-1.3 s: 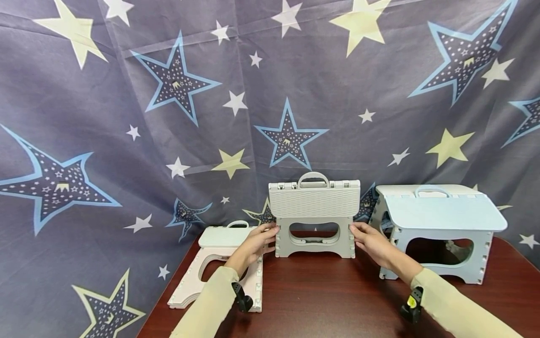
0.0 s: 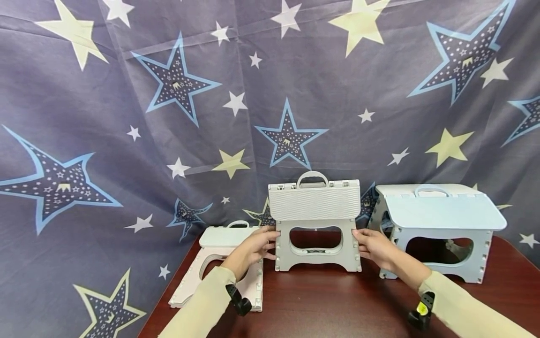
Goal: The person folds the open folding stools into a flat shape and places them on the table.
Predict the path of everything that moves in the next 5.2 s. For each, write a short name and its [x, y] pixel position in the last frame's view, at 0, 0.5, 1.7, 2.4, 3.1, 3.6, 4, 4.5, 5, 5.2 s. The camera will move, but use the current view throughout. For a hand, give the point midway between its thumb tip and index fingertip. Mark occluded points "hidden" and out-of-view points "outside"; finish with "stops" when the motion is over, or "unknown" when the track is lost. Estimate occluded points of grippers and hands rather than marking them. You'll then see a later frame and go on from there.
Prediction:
gray folding stool: [315, 223] [315, 232] [317, 246] [314, 251] [314, 255] stops
left hand: [274, 231] [272, 239] [273, 254] [272, 257] [270, 261] [270, 260] [271, 259] [271, 262] stops
right hand: [345, 232] [343, 243] [344, 253] [341, 259] [340, 260] [341, 261] [340, 262] [341, 264] stops

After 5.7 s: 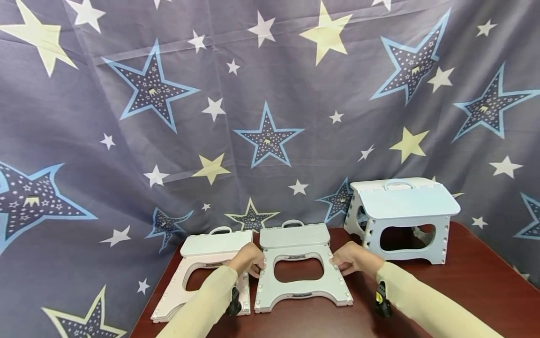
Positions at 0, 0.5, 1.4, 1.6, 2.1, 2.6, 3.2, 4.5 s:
left hand: [256, 262] [253, 262] [253, 266] [253, 265] [252, 264] [253, 260] [293, 211] [345, 181]
right hand: [321, 262] [321, 261] [321, 263] [321, 262] [321, 263] [323, 258] [335, 206] [424, 158]

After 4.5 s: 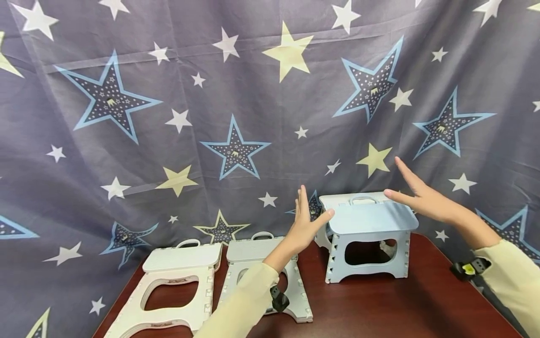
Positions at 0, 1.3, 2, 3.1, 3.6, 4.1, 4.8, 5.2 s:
left hand: [308, 195] [316, 229] [322, 238] [329, 246] [328, 245] [324, 245] [318, 250] [317, 252]
right hand: [383, 174] [414, 222] [399, 232] [392, 241] [392, 242] [390, 244] [389, 249] [388, 251]

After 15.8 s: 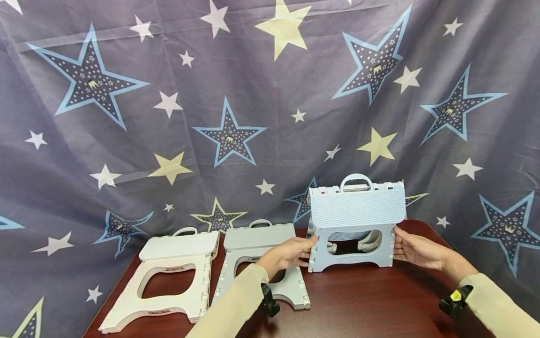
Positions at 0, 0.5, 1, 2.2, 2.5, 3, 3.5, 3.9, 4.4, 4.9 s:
left hand: [310, 240] [311, 239] [309, 239] [308, 238] [308, 237] [307, 235] [307, 234] [306, 235] [303, 230] [304, 228]

